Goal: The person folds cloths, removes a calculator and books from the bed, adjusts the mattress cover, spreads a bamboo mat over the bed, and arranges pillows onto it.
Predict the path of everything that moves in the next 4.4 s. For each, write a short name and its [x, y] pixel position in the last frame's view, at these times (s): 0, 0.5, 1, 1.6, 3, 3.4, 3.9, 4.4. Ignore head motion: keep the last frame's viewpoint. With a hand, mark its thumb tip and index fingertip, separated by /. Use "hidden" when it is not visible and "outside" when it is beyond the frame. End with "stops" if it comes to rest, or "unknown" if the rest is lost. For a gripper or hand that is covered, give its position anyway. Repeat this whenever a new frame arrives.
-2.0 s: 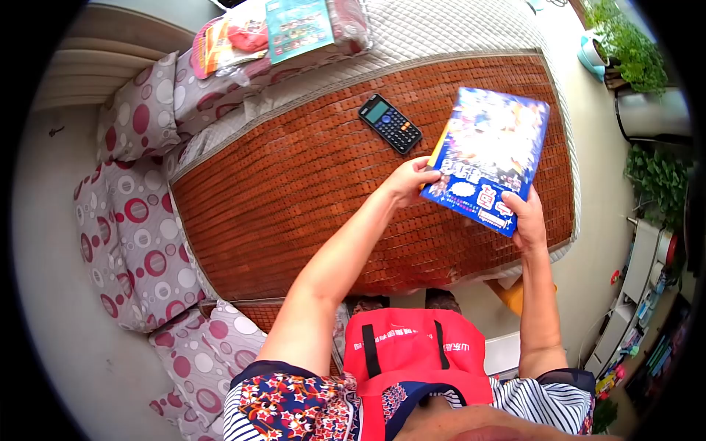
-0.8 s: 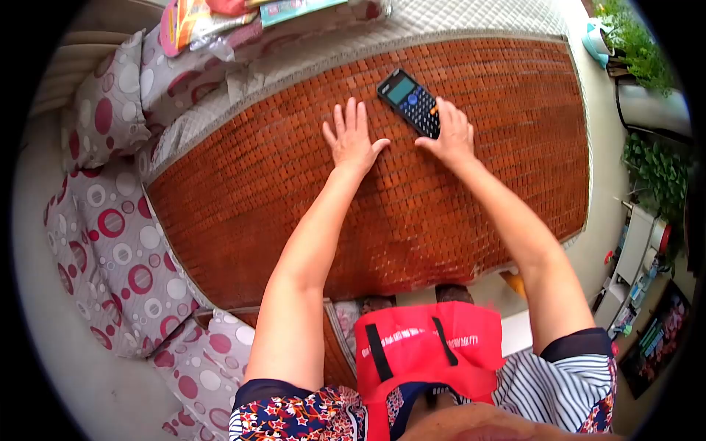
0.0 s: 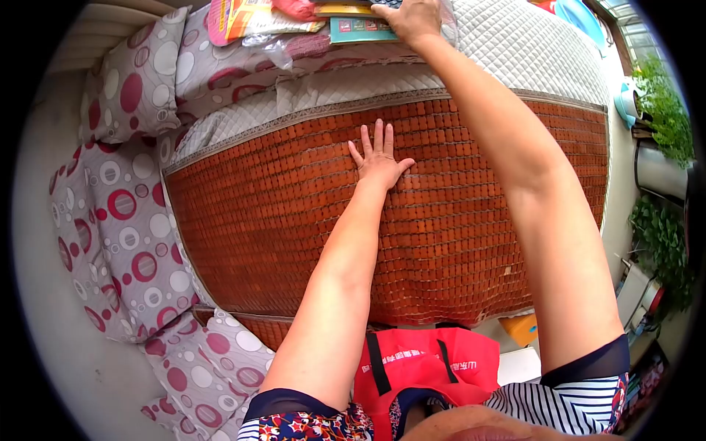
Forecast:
black calculator: [388, 3] outside outside stops
large brown bamboo mat: [392, 209] [392, 209] [392, 209] [344, 199] [365, 263] stops
white quilted mattress cover: [496, 61] [496, 61] [496, 61] [496, 61] [496, 61] [496, 61] [256, 238] [221, 240]
left hand: [412, 161]/[387, 126] [409, 160]/[385, 124] [300, 279]/[278, 263] [214, 287]/[198, 286] [283, 317]/[278, 306] [193, 269]/[182, 265] [197, 266]/[194, 261] [176, 276]/[181, 278]
right hand: [377, 4]/outside [408, 177]/[411, 155] [342, 247]/[346, 213] [344, 248]/[339, 210] [441, 214]/[445, 202] [189, 178]/[194, 172] [185, 162]/[178, 151] [141, 167]/[145, 156]

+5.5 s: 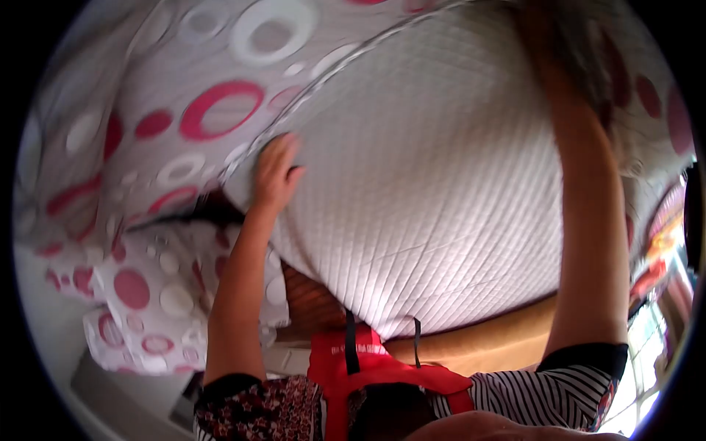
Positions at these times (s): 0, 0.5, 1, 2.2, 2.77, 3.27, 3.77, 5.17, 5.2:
large brown bamboo mat: [491, 342] [491, 342] [491, 342] [491, 342] [491, 342] [491, 342] [491, 342] [486, 374] [486, 379]
white quilted mattress cover: [425, 182] [443, 186] [433, 182] [409, 196] stops
left hand: [296, 161]/[293, 135] [314, 149]/[312, 116] [305, 156]/[300, 126] [245, 191]/[238, 176] [234, 201]/[212, 193] [296, 196]/[269, 174] [320, 196]/[298, 170] [391, 387]/[418, 386] [389, 390]/[416, 388]
right hand: outside [536, 6]/outside [523, 7]/outside [424, 127]/[444, 99] [426, 128]/[447, 101] [428, 128]/[449, 101] [423, 195]/[447, 164] [486, 421]/[486, 417] [484, 428]/[484, 425]

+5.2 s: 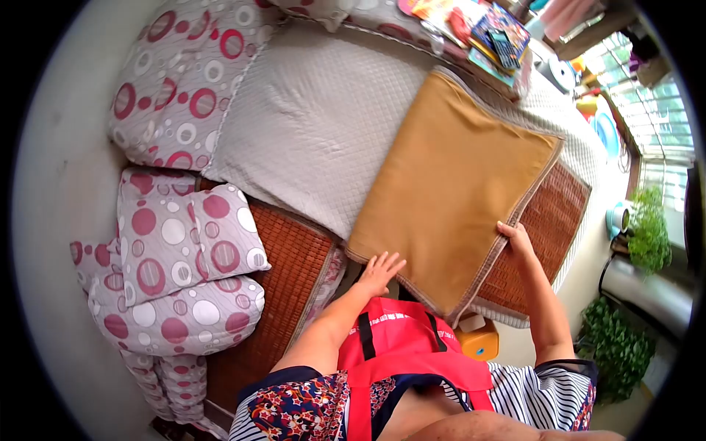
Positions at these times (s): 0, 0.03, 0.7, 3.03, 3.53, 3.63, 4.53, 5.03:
large brown bamboo mat: [458, 198] [457, 197] [325, 140] [360, 178] [403, 213] stops
left hand: [386, 290]/[404, 260] [386, 294]/[404, 263] [272, 203]/[277, 205] [267, 171]/[264, 178] [354, 233]/[350, 231] [378, 240]/[377, 240] [421, 263]/[421, 263] [429, 287]/[430, 284]
right hand: [500, 220]/[497, 221] [496, 216]/[494, 217] [215, 99]/[226, 106] [351, 108]/[352, 90] [476, 220]/[483, 205] [477, 233]/[485, 218] [472, 241]/[484, 226] [473, 244]/[484, 228]

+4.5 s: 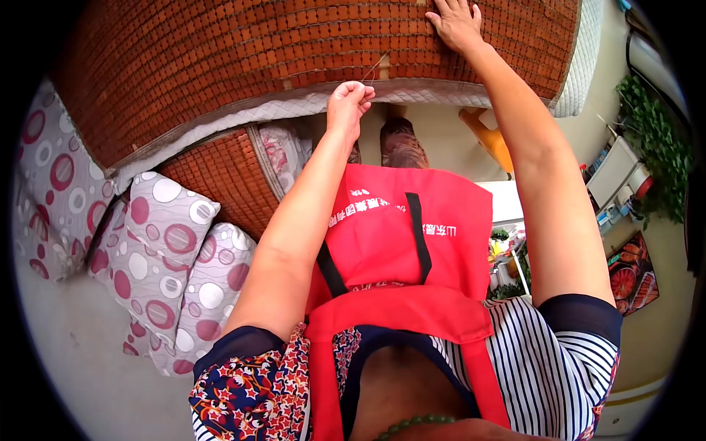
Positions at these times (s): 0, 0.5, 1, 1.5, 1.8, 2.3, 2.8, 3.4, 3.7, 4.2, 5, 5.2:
large brown bamboo mat: [320, 33] [320, 33] [320, 33] [320, 33] [320, 33] [320, 33] [320, 33] [320, 33] [320, 33] [320, 33] outside outside
left hand: [362, 84]/[362, 84] [397, 111]/[397, 106] [399, 118]/[399, 110] [396, 119]/[396, 106] [381, 91]/[369, 74] [401, 58]/[376, 46] [401, 58]/[378, 43] [372, 85]/[358, 79] [405, 90]/[397, 87] [400, 94]/[391, 93] [392, 80]/[384, 88] [406, 67]/[401, 73]

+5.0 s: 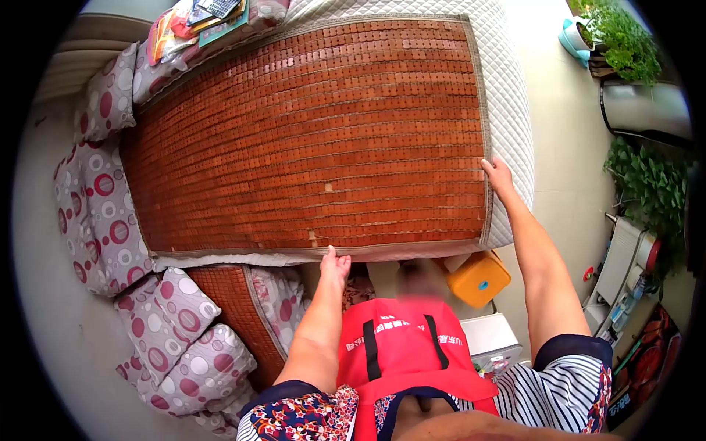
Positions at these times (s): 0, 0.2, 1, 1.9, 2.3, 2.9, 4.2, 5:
large brown bamboo mat: [314, 143] [323, 138] [238, 154] stops
large pillow with pink circles: [204, 373] [204, 373] [204, 373] [204, 373] [204, 373] [193, 372] [183, 405] [169, 395]
left hand: [330, 244]/[331, 249] [336, 235]/[339, 238] [358, 238]/[336, 213] [286, 346]/[280, 326] [282, 381]/[277, 371] [200, 393]/[193, 386] outside outside
right hand: [483, 159]/[485, 164] [495, 141]/[497, 145] [457, 207]/[468, 182] [280, 365]/[274, 348] [273, 392]/[269, 379] [213, 400]/[209, 391] [152, 431]/[137, 413] [162, 387]/[165, 377]

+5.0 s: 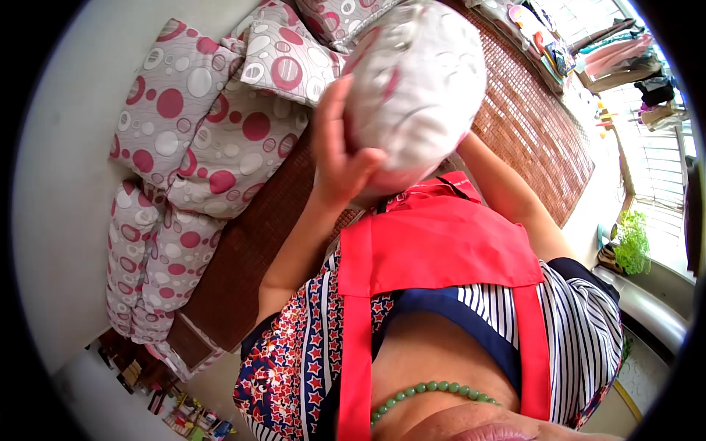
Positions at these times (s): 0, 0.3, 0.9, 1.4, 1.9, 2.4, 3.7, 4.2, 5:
large pillow with pink circles: [414, 94] [435, 112] [459, 77] [433, 6] outside [387, 8] stops
small pillow with pink circles: [289, 61] [289, 61] [289, 61] [289, 61] [289, 61] [289, 61] [313, 73] [368, 102] [370, 142]
left hand: [392, 154]/[344, 81] [390, 180]/[368, 137] [407, 114]/[408, 109] outside [385, 23]/[393, 1] [380, 23]/[388, 9] [275, 75]/[271, 73] [369, 105]/[369, 105] [365, 141]/[368, 129]
right hand: [436, 85]/[417, 86] [480, 103]/[465, 104] [488, 67]/[475, 70] outside outside/[437, 3] outside/[416, 4] [398, 132]/[393, 135] [432, 121]/[415, 141] [430, 147]/[419, 148]

